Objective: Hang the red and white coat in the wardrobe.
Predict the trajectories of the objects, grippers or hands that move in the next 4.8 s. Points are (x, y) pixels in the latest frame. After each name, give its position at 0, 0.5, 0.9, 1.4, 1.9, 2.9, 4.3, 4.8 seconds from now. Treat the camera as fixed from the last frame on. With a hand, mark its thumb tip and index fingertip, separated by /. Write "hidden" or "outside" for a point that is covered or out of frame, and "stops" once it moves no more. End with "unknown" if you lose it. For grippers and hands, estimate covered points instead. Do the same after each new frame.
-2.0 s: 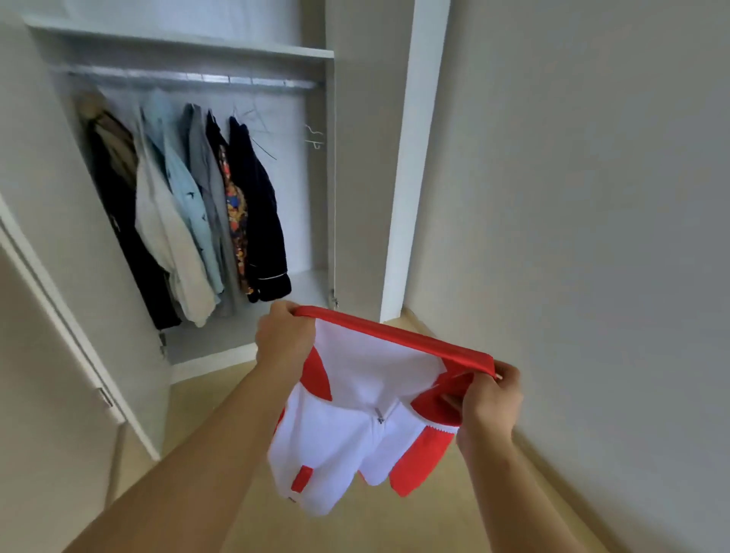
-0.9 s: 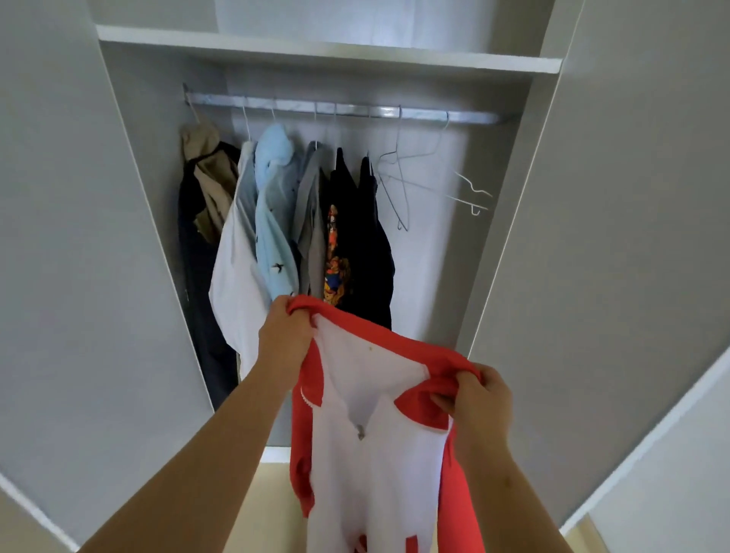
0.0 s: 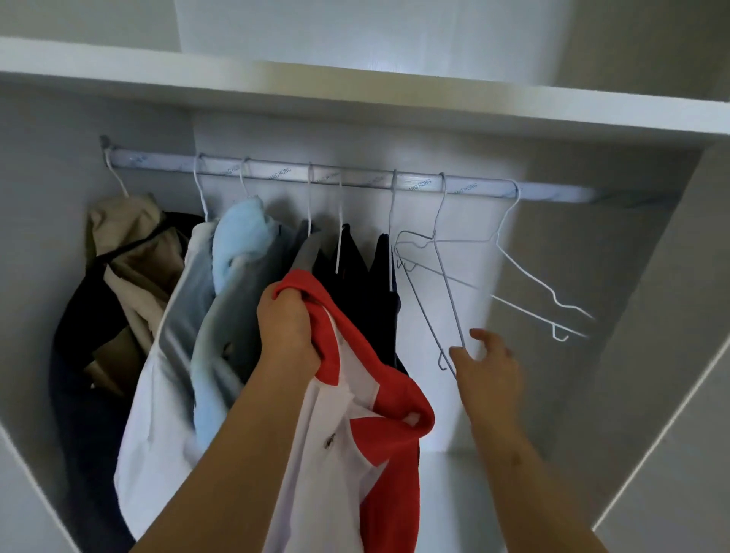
red and white coat: (354, 433) (396, 388) (407, 393) (375, 453) outside outside outside outside
white hanger: (431, 285) (434, 279) (424, 267) (431, 278) (474, 407) outside outside outside
left hand: (292, 287)/(304, 281) (342, 278)/(355, 263) (349, 286)/(361, 274) (317, 318)/(330, 306) (320, 453)/(326, 429) outside (89, 505)/(66, 500) outside
right hand: (455, 345)/(469, 328) (455, 300)/(445, 294) (442, 292)/(430, 287) (449, 336)/(440, 354) (526, 539)/outside outside outside outside

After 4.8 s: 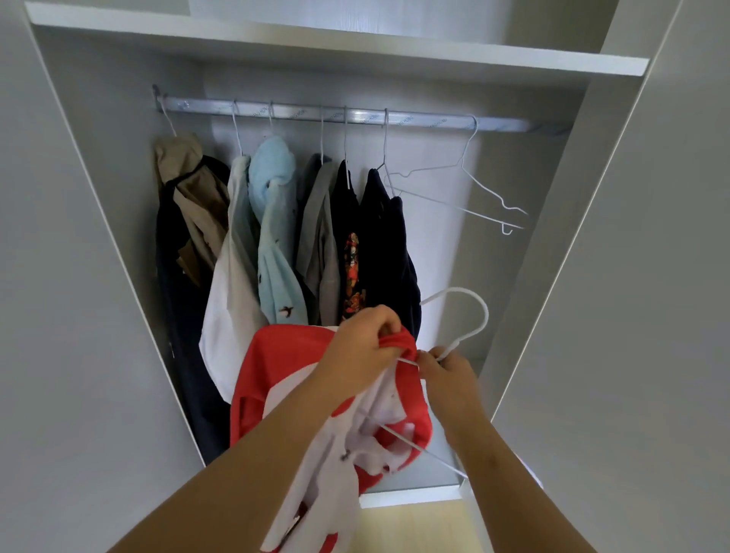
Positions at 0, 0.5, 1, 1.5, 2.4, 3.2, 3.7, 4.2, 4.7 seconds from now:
red and white coat: (342, 428) (355, 443) (350, 413) (313, 377) (323, 399) (328, 413) (331, 425) (328, 416) (340, 423)
white hanger: (422, 382) (445, 383) (425, 299) (420, 244) (318, 290) (310, 310) (325, 328) (311, 297) (348, 284)
left hand: (401, 343)/(400, 337) (421, 348)/(410, 347) (379, 267)/(372, 259) (367, 212)/(361, 207) (259, 274)/(267, 292) (269, 273)/(255, 312) (310, 299)/(293, 317) (316, 278)/(308, 304) (364, 274)/(351, 288)
right hand: (420, 352)/(417, 372) (431, 330)/(429, 359) (478, 346)/(479, 348) (378, 375)/(384, 365) (445, 292)/(446, 285) (442, 296)/(442, 311) (473, 312)/(477, 331) (430, 308)/(430, 314) (412, 274)/(412, 311)

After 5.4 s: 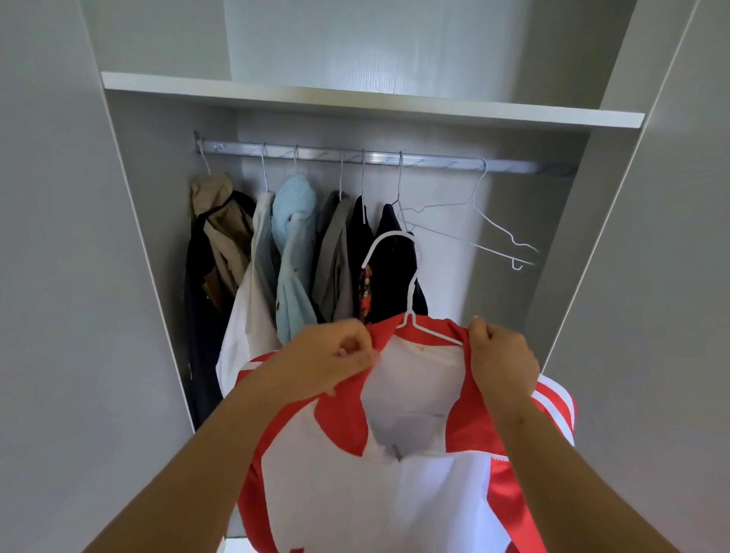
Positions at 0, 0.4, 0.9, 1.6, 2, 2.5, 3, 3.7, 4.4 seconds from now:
red and white coat: (394, 456) (388, 447) (350, 437) (379, 429) (455, 448) (596, 494) (565, 410) (445, 254) (430, 255)
white hanger: (411, 319) (402, 310) (360, 289) (398, 306) (468, 334) (586, 381) (553, 328) (453, 195) (432, 195)
left hand: (377, 355)/(368, 357) (382, 315)/(369, 312) (343, 291)/(338, 288) (382, 307)/(377, 305) (446, 334)/(444, 317) (500, 362)/(510, 343) (482, 310)/(485, 302) (414, 227)/(411, 218) (403, 225)/(406, 219)
right hand: (484, 318)/(480, 357) (491, 300)/(482, 339) (518, 320)/(499, 357) (439, 299)/(442, 343) (471, 352)/(478, 370) (590, 407)/(588, 414) (558, 352)/(547, 354) (453, 209)/(450, 212) (433, 213)/(430, 214)

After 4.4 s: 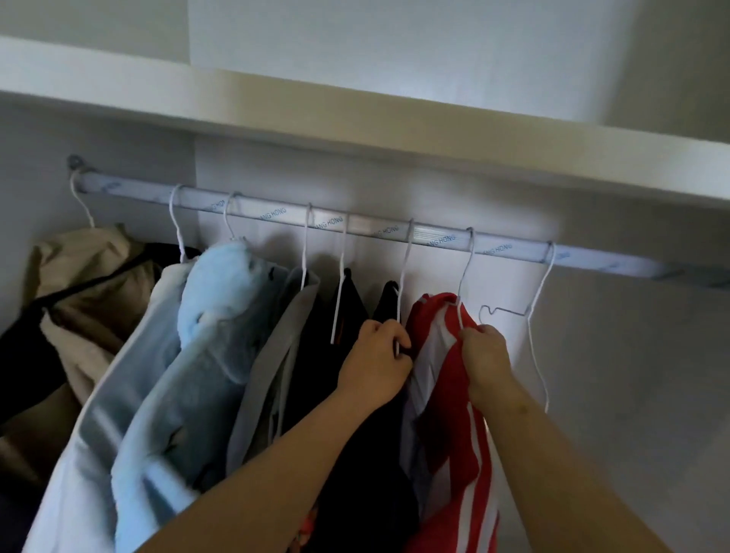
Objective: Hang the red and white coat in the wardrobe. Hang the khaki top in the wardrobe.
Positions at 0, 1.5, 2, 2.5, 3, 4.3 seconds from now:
red and white coat: (447, 428) outside hidden hidden hidden hidden

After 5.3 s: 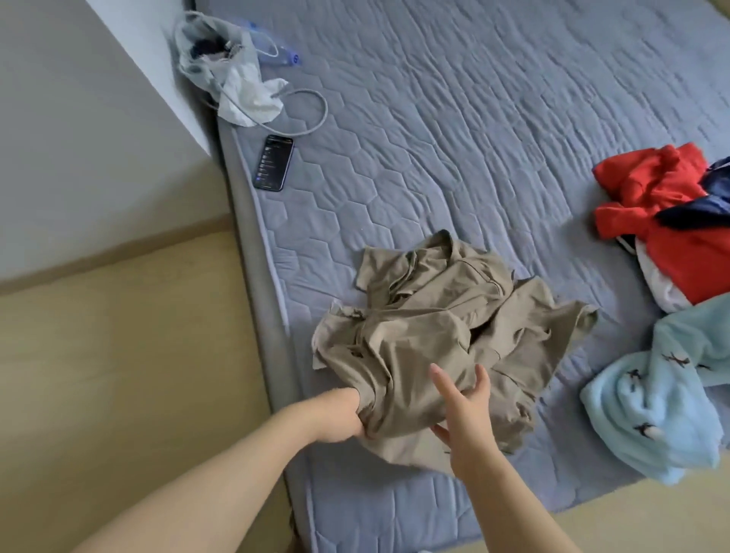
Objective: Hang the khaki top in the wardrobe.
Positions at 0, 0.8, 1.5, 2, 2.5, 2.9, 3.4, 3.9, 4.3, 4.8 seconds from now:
khaki top: (445, 342) (346, 442) outside (486, 505) (465, 509) outside (522, 506) outside (367, 520) outside
left hand: (365, 430)/(366, 417) (228, 463)/(247, 414) outside (400, 513)/(373, 454) (343, 419)/(315, 402) unknown
right hand: (428, 365)/(470, 356) (303, 529)/(300, 533) outside unknown

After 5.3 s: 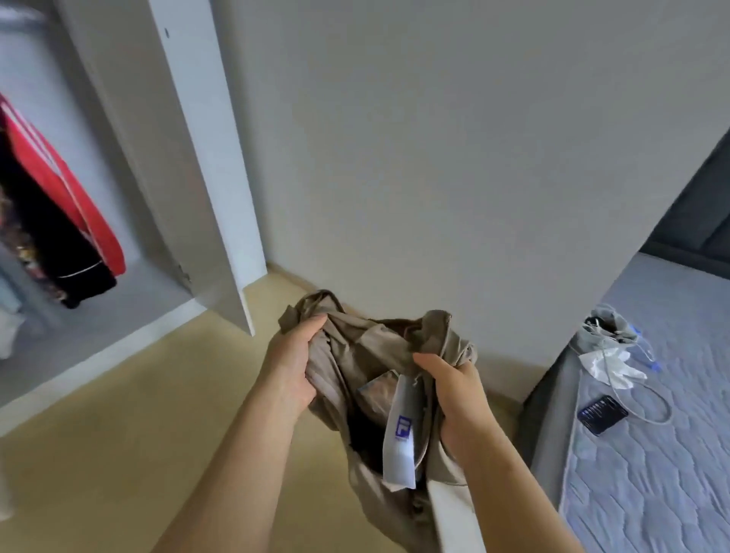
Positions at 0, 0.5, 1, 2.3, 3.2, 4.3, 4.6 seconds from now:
notched wire hanger: hidden hidden (3, 71) (3, 71) outside outside (16, 104)
khaki top: (382, 405) (113, 316) (69, 237) outside outside outside outside
left hand: (328, 316)/(338, 319) (18, 258)/(28, 261) outside outside outside outside outside
right hand: (413, 355)/(409, 349) (162, 271)/(155, 268) (103, 196)/(99, 192) (17, 119)/(11, 117) outside (8, 110)/(13, 112) (33, 109)/(36, 117)

